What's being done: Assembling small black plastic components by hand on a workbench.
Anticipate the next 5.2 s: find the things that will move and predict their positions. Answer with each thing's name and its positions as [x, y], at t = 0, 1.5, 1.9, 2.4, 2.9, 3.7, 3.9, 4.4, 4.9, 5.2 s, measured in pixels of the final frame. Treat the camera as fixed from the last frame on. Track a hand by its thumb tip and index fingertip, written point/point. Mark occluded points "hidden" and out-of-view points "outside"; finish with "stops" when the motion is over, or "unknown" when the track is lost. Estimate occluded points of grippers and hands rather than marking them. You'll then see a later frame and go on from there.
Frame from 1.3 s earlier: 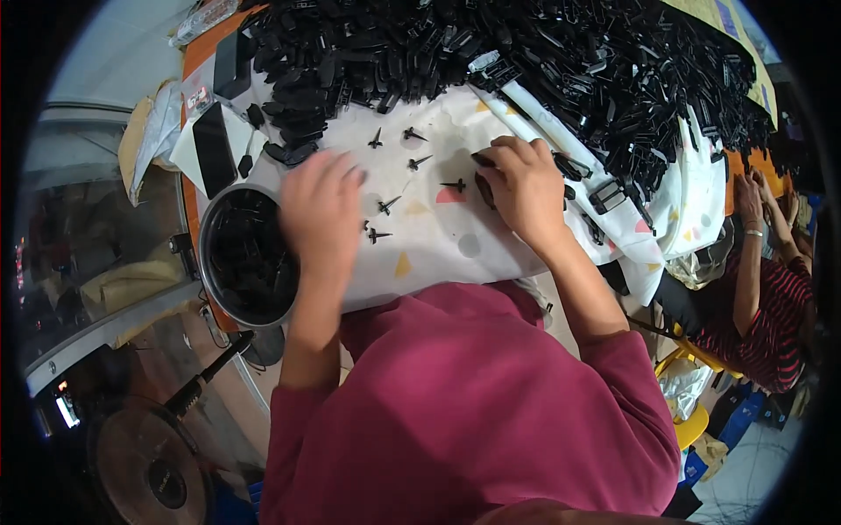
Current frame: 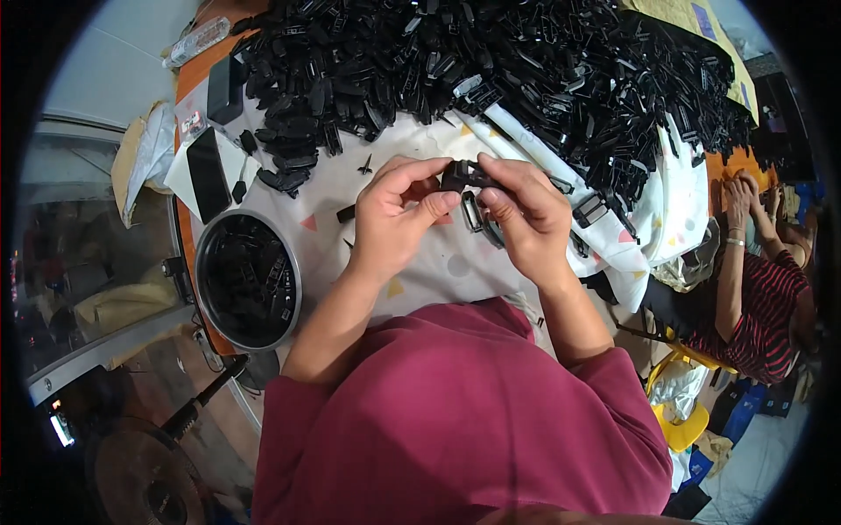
black plastic clip cover: [452, 179] [358, 208] hidden hidden hidden hidden hidden hidden hidden hidden
black plastic clip cover: hidden hidden hidden hidden [330, 213] [382, 211] [433, 210] [433, 200] [448, 203] [448, 218]
black plastic clip base: hidden [477, 200] [487, 181] [500, 174] [442, 192] [442, 204] [455, 209] [493, 190] [470, 200] [470, 218]
left hand: [455, 196]/[447, 162] [356, 225]/[349, 209] [245, 271]/[217, 262] [287, 189]/[286, 176] [315, 190]/[302, 185] [372, 227]/[375, 214] [432, 223]/[424, 209] [440, 216]/[432, 183] [447, 219]/[439, 190] [443, 226]/[448, 196]
right hand: [485, 194]/[483, 159] [479, 214]/[483, 186] [493, 183]/[495, 163] [486, 183]/[491, 153] [460, 190]/[454, 171] [466, 204]/[441, 185] [450, 226]/[445, 193] [492, 186]/[485, 170] [495, 176]/[478, 179] [481, 205]/[487, 216]

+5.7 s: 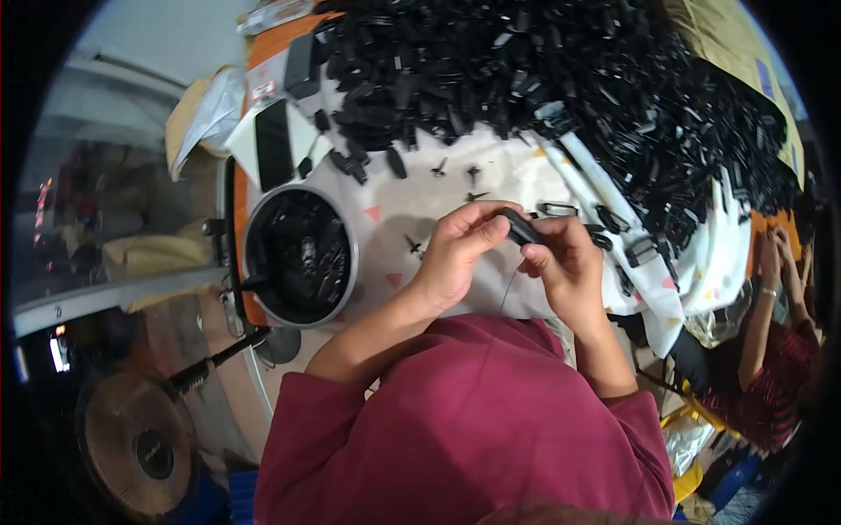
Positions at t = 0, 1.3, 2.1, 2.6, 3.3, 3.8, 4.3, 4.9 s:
heap of black plastic parts: [552, 79] [573, 60] [582, 124] [563, 135] [539, 157] [544, 181] [561, 167] [561, 167]
black plastic clip cover: hidden hidden hidden hidden hidden hidden [464, 243] [512, 238]
black plastic clip base: hidden hidden hidden hidden hidden hidden [554, 255] [536, 246]
left hand: [502, 220]/[518, 207] [460, 107]/[445, 73] [448, 185]/[445, 133] [467, 208]/[467, 159] [389, 208]/[375, 165] [448, 243]/[462, 231] [495, 258]/[480, 249] [512, 253]/[514, 217]
right hand: [527, 244]/[534, 226] [516, 49]/[532, 28] [661, 136]/[679, 130] [619, 124]/[633, 108] [566, 209]/[571, 182] [535, 284]/[547, 255] [540, 268]/[548, 236] [539, 258]/[546, 226]

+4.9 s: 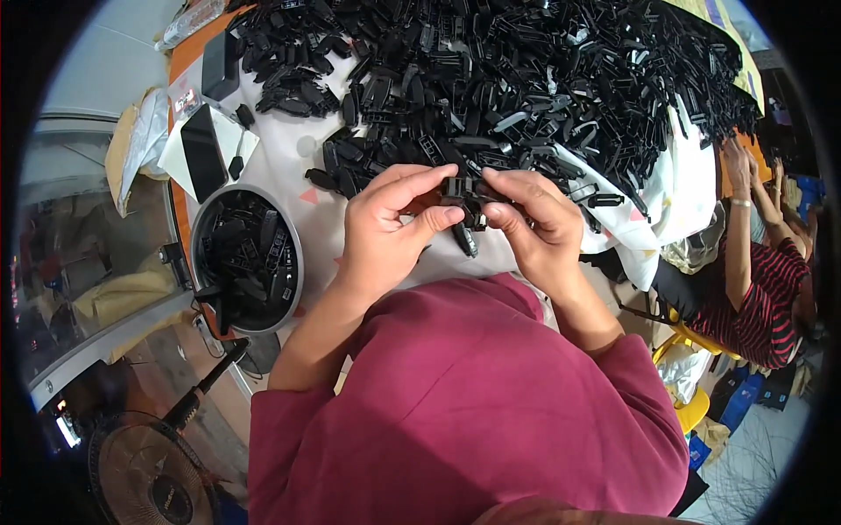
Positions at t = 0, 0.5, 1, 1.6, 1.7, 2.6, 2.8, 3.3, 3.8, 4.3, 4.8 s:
black plastic clip cover: [453, 193] [459, 203] [470, 206] [411, 242] [407, 240] [424, 215] [426, 203] hidden hidden hidden hidden
black plastic clip cover: hidden hidden hidden hidden hidden hidden hidden [442, 141] [483, 152] [482, 169] [495, 189]
black plastic clip base: hidden hidden hidden hidden hidden hidden [505, 183] [514, 173] [519, 150] [506, 171] hidden
left hand: [457, 210]/[452, 170] [458, 216]/[457, 181] [467, 225]/[467, 193] [435, 250]/[437, 235] [435, 247]/[439, 234] [436, 226]/[427, 198] [436, 212]/[429, 186] [461, 166]/[454, 137] [483, 173]/[474, 140] [481, 181]/[478, 150] [479, 200]/[486, 172]
right hand: [489, 208]/[489, 173] [494, 217]/[488, 186] [499, 227]/[497, 197] [511, 258]/[517, 243] [520, 250]/[528, 236] [483, 204]/[507, 183] [486, 192]/[508, 163] [504, 178]/[507, 154] [518, 167]/[520, 132] [513, 192]/[518, 159] [488, 215]/[513, 173]

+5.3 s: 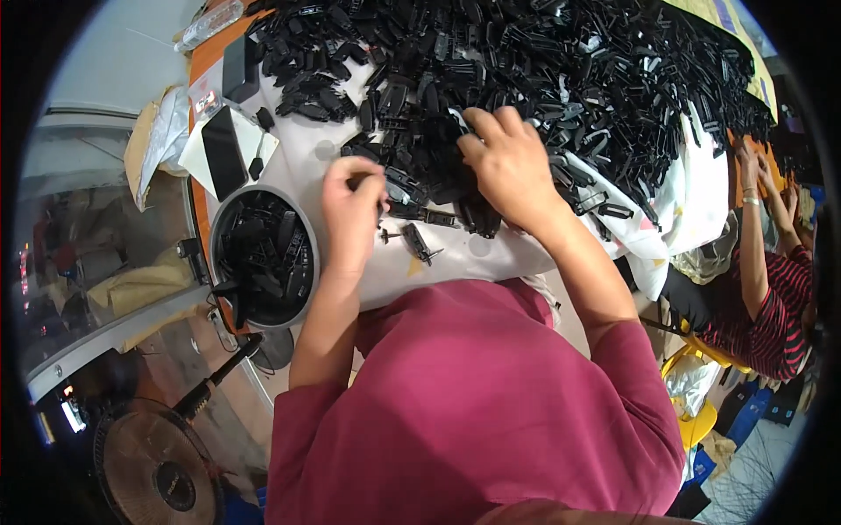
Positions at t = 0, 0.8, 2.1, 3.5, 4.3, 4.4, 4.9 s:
round metal bowl: [264, 256] [264, 256] [264, 256] [264, 256] [259, 262] [216, 284] [183, 298]
black plastic clip cover: hidden [408, 167] [485, 168] hidden hidden hidden hidden
left hand: [380, 169]/[380, 169] [422, 165]/[407, 148] [481, 177]/[481, 151] [217, 280]/[207, 278] [263, 325]/[245, 309] [228, 338]/[216, 332] [176, 318]/[168, 320]
right hand: [478, 160]/[471, 138] [481, 171]/[481, 146] [505, 194]/[508, 165] [491, 210]/[485, 186] [496, 206]/[490, 192] [481, 193]/[475, 180] [492, 200]/[487, 189]

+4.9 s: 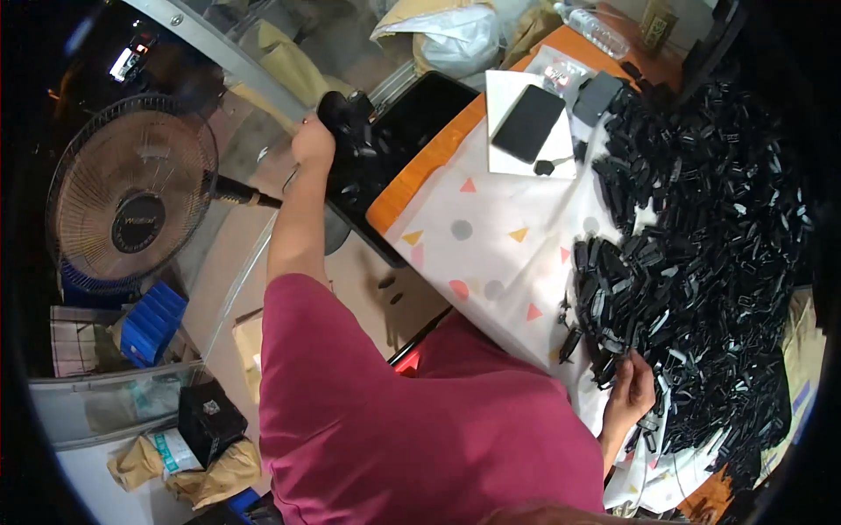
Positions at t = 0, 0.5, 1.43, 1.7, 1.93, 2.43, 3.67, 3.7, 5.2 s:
round metal bowl: [342, 129] [469, 98] [543, 230] stops
black plastic clip cover: hidden hidden hidden hidden hidden [613, 280] [640, 340] [638, 339] [589, 330]
black plastic clip base: hidden hidden hidden hidden [627, 363] [623, 351] [653, 356] [649, 355] hidden
left hand: [316, 130]/[307, 122] [408, 102]/[404, 72] [567, 243]/[579, 235] [592, 241]/[596, 236] [574, 249]/[576, 240] [612, 285]/[618, 275] [628, 346]/[649, 329] [627, 345]/[648, 330] [582, 338]/[599, 325]
right hand: [629, 363]/[631, 354] [616, 386]/[624, 380] [613, 367]/[617, 363] [638, 374]/[642, 362] [621, 373]/[634, 360] [617, 358]/[630, 350] [647, 371]/[666, 355] [644, 371]/[664, 355] [674, 359]/[691, 346]

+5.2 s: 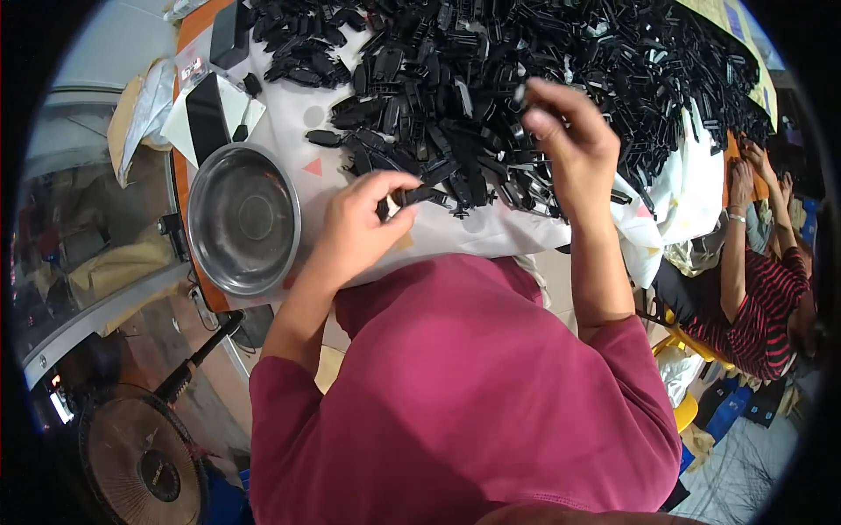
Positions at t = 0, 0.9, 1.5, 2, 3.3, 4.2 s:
black plastic clip: [523, 100] [457, 197] [468, 159] [344, 171] hidden hidden
black plastic clip: hidden hidden hidden hidden [451, 178] [315, 176]
left hand: [414, 210]/[414, 183] [444, 215]/[442, 176] [459, 169]/[456, 138] [367, 163]/[370, 161] [449, 196]/[442, 159] [308, 165]/[309, 156]
right hand: [522, 126]/[525, 93] [475, 208]/[464, 183] [472, 183]/[479, 149] [501, 101]/[503, 83] [483, 197]/[473, 162] [424, 139]/[426, 104]

